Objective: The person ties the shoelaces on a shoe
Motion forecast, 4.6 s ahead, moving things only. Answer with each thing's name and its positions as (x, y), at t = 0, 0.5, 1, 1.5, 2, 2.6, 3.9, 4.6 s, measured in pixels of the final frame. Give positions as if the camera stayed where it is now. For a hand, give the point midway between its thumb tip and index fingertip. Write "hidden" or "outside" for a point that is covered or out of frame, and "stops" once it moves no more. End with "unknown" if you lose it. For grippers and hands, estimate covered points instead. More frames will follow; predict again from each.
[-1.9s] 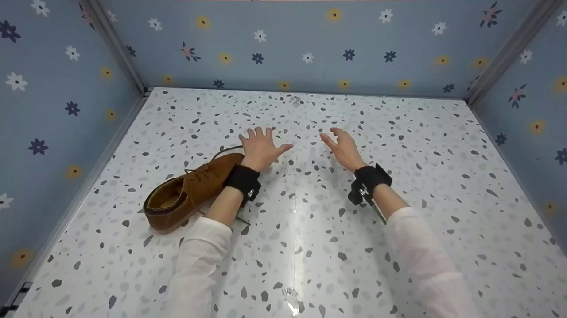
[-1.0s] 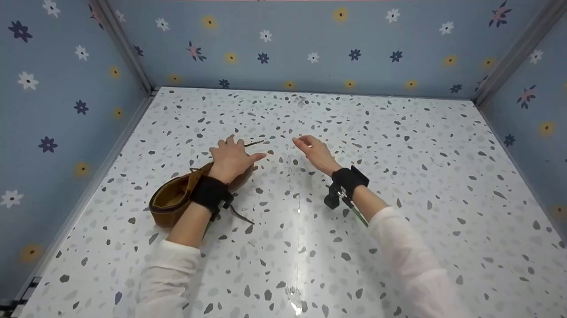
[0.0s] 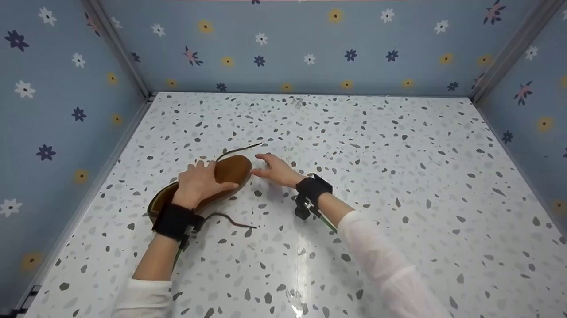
brown suede shoe: (200, 188) (200, 188) (200, 189) (213, 185) (215, 184) (216, 185) (255, 174) (285, 167)
brown shoelace: (229, 219) (229, 219) (227, 219) (236, 218) (238, 218) (220, 174) (260, 161) (291, 156)
left hand: (218, 172) (216, 173) (215, 175) (228, 171) (231, 170) (209, 178) (247, 173) (279, 164)
right hand: (248, 160) (241, 164) (240, 163) (245, 160) (243, 160) (244, 162) (281, 150) (306, 143)

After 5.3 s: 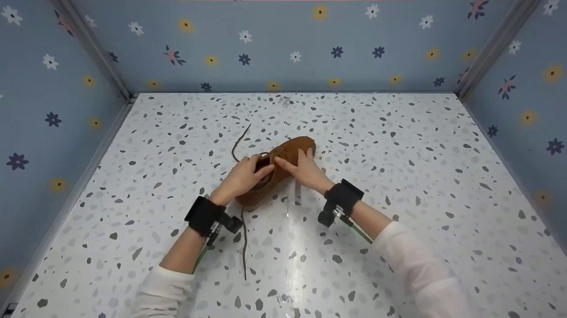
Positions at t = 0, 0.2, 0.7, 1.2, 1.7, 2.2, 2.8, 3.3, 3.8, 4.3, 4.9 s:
brown suede shoe: (275, 170) (273, 170) (275, 171) (281, 171) (292, 169) (301, 168) (310, 165) stops
brown shoelace: (281, 155) (279, 155) (280, 157) (286, 155) (294, 153) (301, 151) (307, 149) (311, 147) (311, 147) (312, 146) (316, 148)
left hand: (260, 158) (252, 156) (251, 159) (262, 164) (275, 166) (285, 167) (294, 164) (299, 162) stops
right hand: (285, 151) (278, 153) (277, 155) (286, 153) (296, 150) (303, 148) (310, 142) (315, 140) (316, 142) (323, 145) (327, 159)

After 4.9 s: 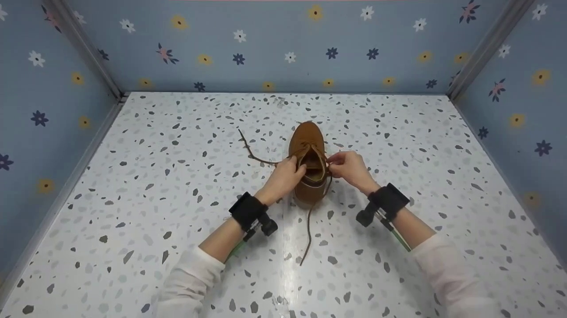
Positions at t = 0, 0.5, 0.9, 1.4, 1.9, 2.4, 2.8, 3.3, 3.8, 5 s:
left hand: (296, 160) (296, 159) (295, 158) (295, 157) (295, 157) (299, 157) (300, 156) (298, 146) (301, 132) (301, 134)
right hand: (322, 160) (340, 151) (350, 139) (338, 147) (324, 144) (317, 156) (318, 155) (323, 150) (326, 150) (331, 136)

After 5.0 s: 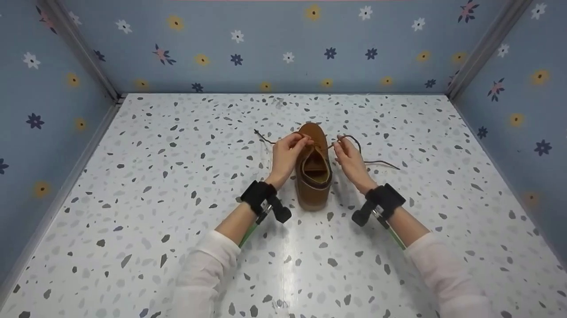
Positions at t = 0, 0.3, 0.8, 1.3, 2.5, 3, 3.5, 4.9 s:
brown shoelace: (314, 145) (314, 144) (315, 144) (317, 142) (319, 131) (318, 127) (305, 123) (312, 131)
left hand: (300, 135) (300, 135) (301, 134) (304, 132) (314, 134) (317, 134) (318, 133) (312, 137)
right hand: (330, 137) (327, 133) (326, 133) (326, 126) (314, 111) (308, 105) (293, 108) (316, 114)

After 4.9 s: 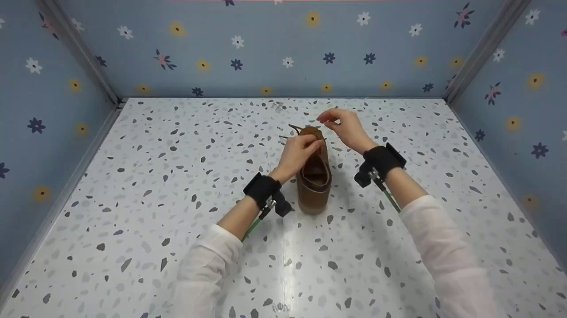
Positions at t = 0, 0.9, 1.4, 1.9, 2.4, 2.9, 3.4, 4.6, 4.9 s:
brown shoelace: (312, 134) (315, 134) (319, 134) (323, 134) (325, 135) (325, 135) (325, 135) (325, 130) (324, 130)
right hand: (315, 118) (309, 127) (318, 119) (330, 117) (342, 119) (348, 127) (349, 128) (342, 119) (339, 117)

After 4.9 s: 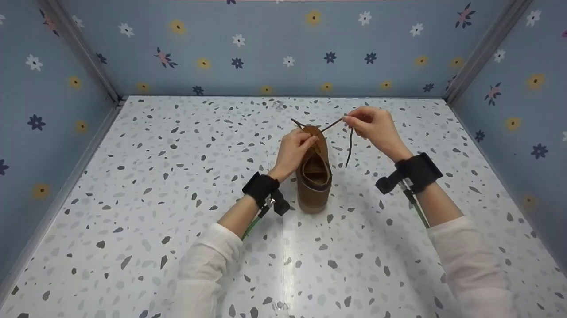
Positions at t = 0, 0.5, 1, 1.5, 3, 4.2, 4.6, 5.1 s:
brown shoelace: (325, 129) (324, 129) (322, 131) (321, 131) (318, 135) (315, 137) stops
right hand: (340, 116) (337, 114) (332, 109) (330, 109) (329, 138) (320, 143) (315, 146) (310, 147)

